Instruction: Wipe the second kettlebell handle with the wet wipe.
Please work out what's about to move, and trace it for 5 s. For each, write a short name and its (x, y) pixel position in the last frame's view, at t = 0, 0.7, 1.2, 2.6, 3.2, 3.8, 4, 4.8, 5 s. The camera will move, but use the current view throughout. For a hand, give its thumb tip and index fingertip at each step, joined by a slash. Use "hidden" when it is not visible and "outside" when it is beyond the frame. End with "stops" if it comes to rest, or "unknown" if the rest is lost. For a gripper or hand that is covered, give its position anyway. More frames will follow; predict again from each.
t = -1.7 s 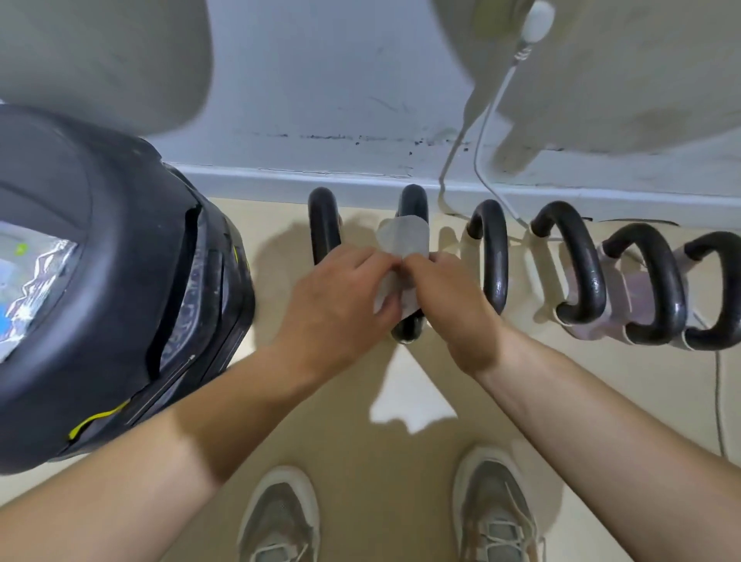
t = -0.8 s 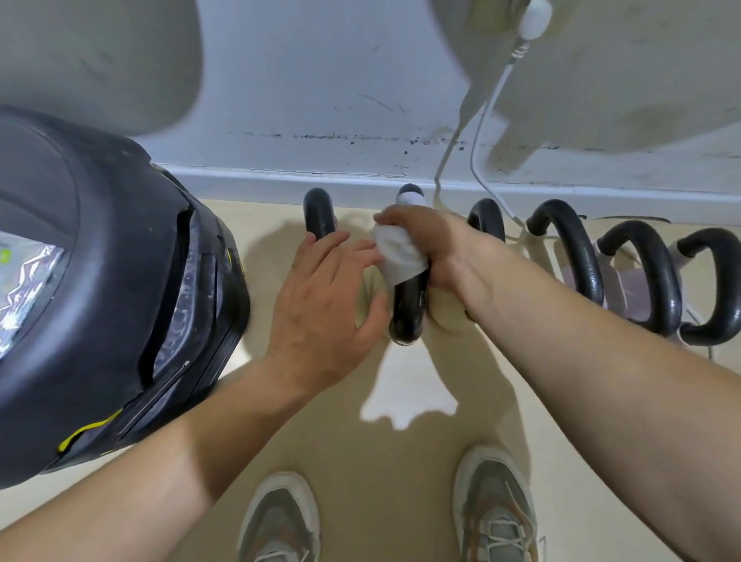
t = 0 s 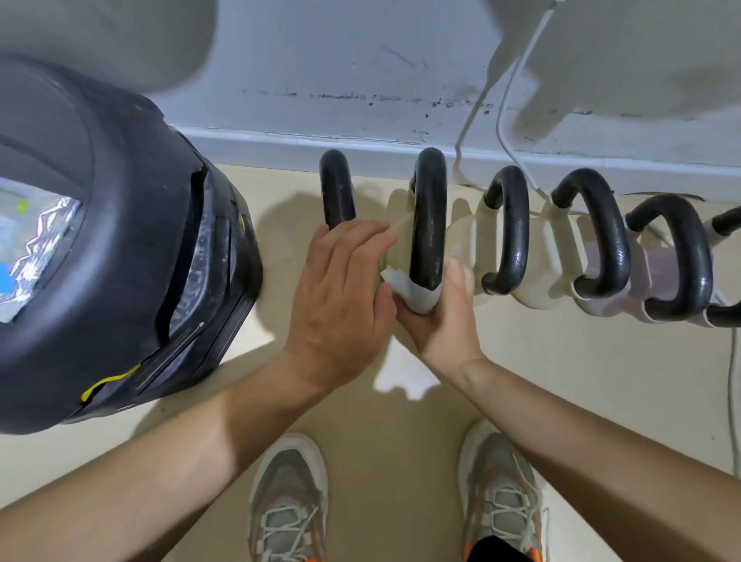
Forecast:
white wet wipe: (415, 293) (416, 300) (433, 320) (429, 295) (425, 286) (452, 268) (453, 214) (435, 189) (425, 179)
left hand: (376, 280)/(385, 235) (396, 339)/(399, 297) (449, 342)/(408, 281) (468, 288)/(440, 274) (458, 277)/(432, 259) (455, 230)/(430, 229) (456, 183)/(442, 191) (450, 106)/(407, 157) (413, 135)/(423, 157)
right hand: (375, 294)/(407, 266) (389, 299)/(402, 288) (430, 370)/(430, 304) (472, 309)/(461, 281) (458, 335)/(461, 297) (444, 320)/(444, 267) (408, 301)/(441, 251) (466, 238)/(485, 194) (440, 207)/(441, 154)

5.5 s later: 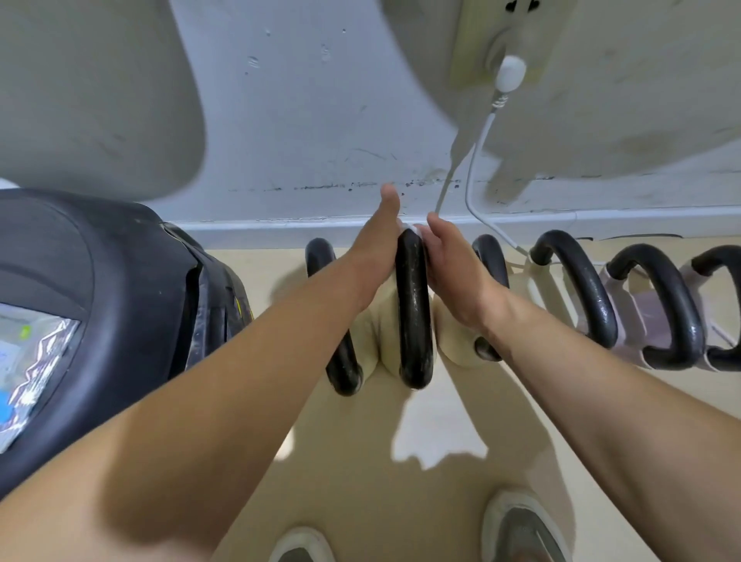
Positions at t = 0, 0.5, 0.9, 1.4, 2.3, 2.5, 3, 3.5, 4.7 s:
white wet wipe: (406, 226) (410, 226) (417, 230) (407, 245) (422, 245) (424, 248) (432, 260) (408, 226) (399, 224)
left hand: (395, 185)/(421, 241) (404, 187)/(429, 241) (400, 187)/(425, 227) (383, 224)/(429, 253) (411, 183)/(440, 224) (419, 192)/(434, 231) (442, 205)/(421, 267) (389, 211)/(402, 244) (382, 180)/(415, 226)
right hand: (416, 217)/(386, 244) (419, 207)/(387, 254) (429, 213)/(380, 235) (429, 227)/(394, 234) (436, 257)/(399, 259) (450, 222)/(391, 258) (455, 232)/(401, 253) (424, 239)/(386, 240) (423, 203)/(387, 217)

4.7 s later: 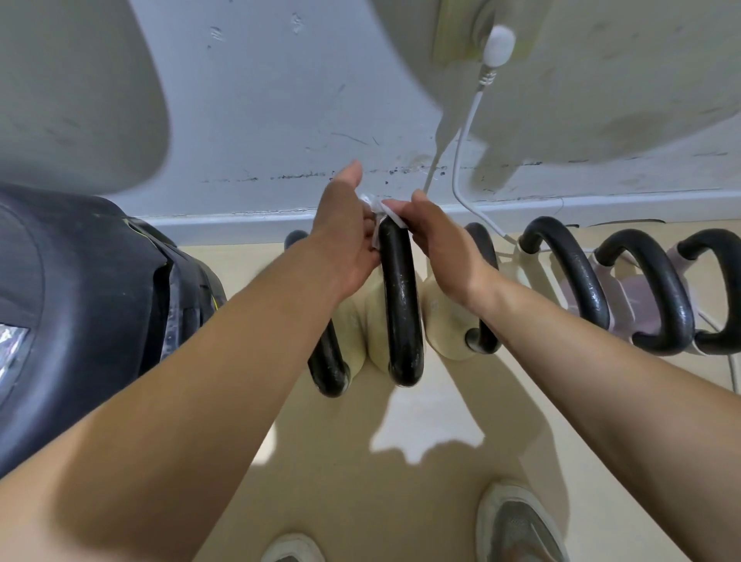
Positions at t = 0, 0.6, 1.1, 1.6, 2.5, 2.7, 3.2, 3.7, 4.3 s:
white wet wipe: (383, 213) (376, 243) (393, 215) (381, 229) (405, 209) (414, 218) (414, 218) (409, 226) (409, 227)
left hand: (364, 165)/(401, 215) (365, 196)/(388, 240) (385, 180)/(413, 222) (379, 203)/(394, 232) (393, 204)/(386, 236) (391, 214)/(405, 231) (389, 209)/(399, 222) (412, 256)/(425, 250) (373, 181)/(393, 204)
right hand: (408, 189)/(371, 206) (423, 205)/(382, 215) (421, 204)/(377, 224) (437, 239)/(406, 233) (409, 224)/(391, 229) (416, 235)/(391, 235) (405, 237)/(387, 257) (419, 252)/(372, 252) (446, 228)/(394, 242)

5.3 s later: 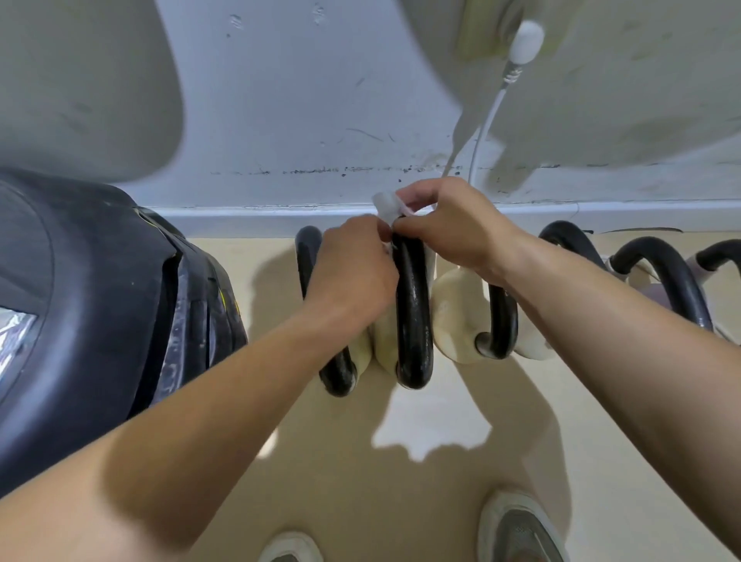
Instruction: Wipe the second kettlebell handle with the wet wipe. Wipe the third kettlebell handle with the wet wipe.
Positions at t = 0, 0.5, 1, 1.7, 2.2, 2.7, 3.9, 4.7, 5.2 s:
white wet wipe: (391, 209) (393, 199) (375, 224) (443, 221) (537, 303) (528, 306) (495, 277) (467, 305) (491, 296)
left hand: (375, 241)/(392, 235) (350, 151)/(382, 137) (314, 174)/(330, 165) (367, 182)/(379, 171) (537, 261)/(519, 256) (506, 226)/(517, 242) (504, 346)/(479, 320) (465, 339)/(451, 293) (468, 332)/(455, 296)
right hand: (396, 219)/(386, 220) (435, 255)/(437, 234) (440, 240)/(438, 219) (466, 225)/(468, 198) (586, 221)/(569, 207) (556, 299)/(524, 290) (483, 293)/(483, 305) (468, 267)/(478, 281) (478, 305)/(490, 300)

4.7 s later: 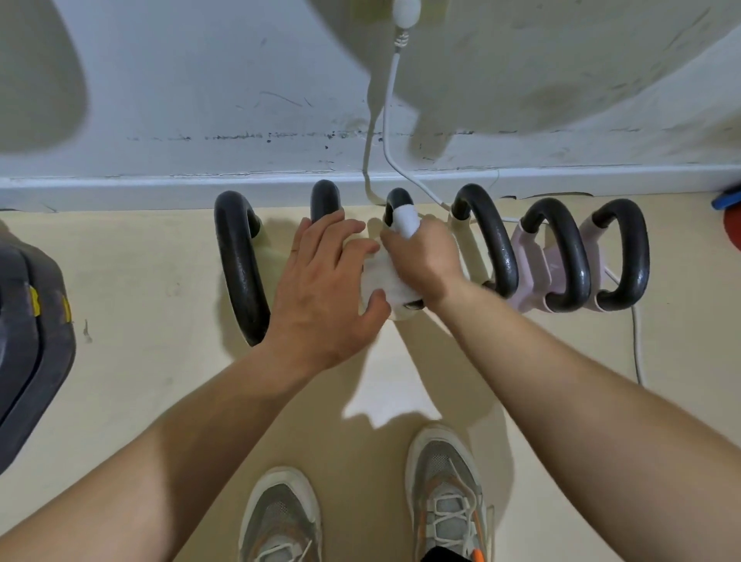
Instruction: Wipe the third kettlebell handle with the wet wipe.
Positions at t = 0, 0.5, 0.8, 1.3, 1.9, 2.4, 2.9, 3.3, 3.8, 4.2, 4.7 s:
white wet wipe: (388, 264) (407, 255) (411, 275) (411, 301) (419, 288) (423, 292) (416, 276) (416, 282) (420, 280) (414, 284) (421, 281)
left hand: (374, 291)/(365, 251) (376, 284)/(368, 254) (373, 300)/(383, 279) (418, 327)/(414, 306) (422, 312)/(416, 280) (434, 329)/(426, 286) (402, 333)/(401, 286) (422, 317)/(414, 288) (418, 308)/(409, 295) (411, 307)/(413, 294) (395, 280)/(413, 265)
right hand: (387, 229)/(397, 241) (396, 263)/(407, 258) (384, 273)/(391, 281) (410, 324)/(417, 297) (434, 329)/(423, 276) (437, 358)/(424, 289) (417, 310)/(411, 281) (424, 309)/(420, 298) (438, 312)/(429, 283) (407, 307)/(408, 295) (407, 353)/(416, 293)

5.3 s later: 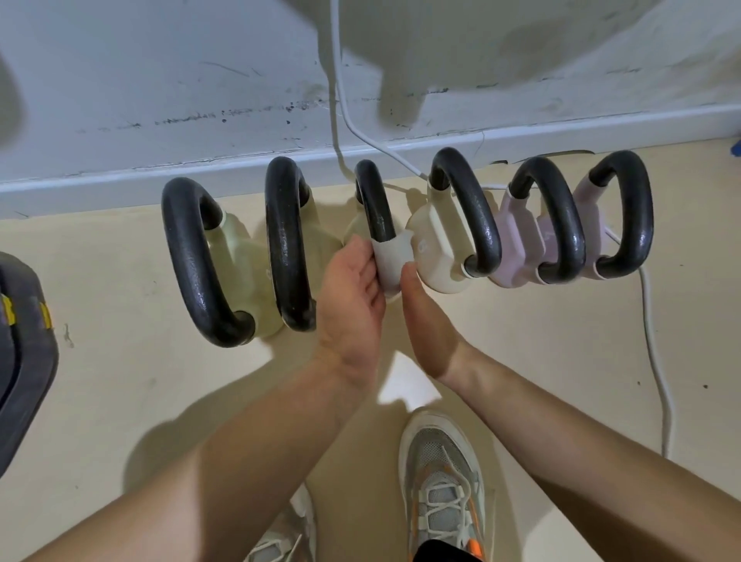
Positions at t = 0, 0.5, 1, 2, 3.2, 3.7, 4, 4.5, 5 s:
white wet wipe: (393, 260) (386, 263) (384, 255) (362, 202) (358, 198) (378, 206) (375, 189) hidden hidden
left hand: (360, 242)/(399, 233) (338, 215)/(368, 226) (386, 266)/(380, 240) (351, 267)/(361, 232) (374, 235)/(382, 210) (388, 225)/(393, 216) (406, 226)/(360, 173) (382, 167)/(382, 173) (377, 186)/(388, 189)
right hand: (394, 260)/(381, 246) (407, 229)/(353, 256) (397, 185)/(384, 227) (358, 206)/(370, 199) (341, 161)/(348, 193) (378, 247)/(375, 232) unknown

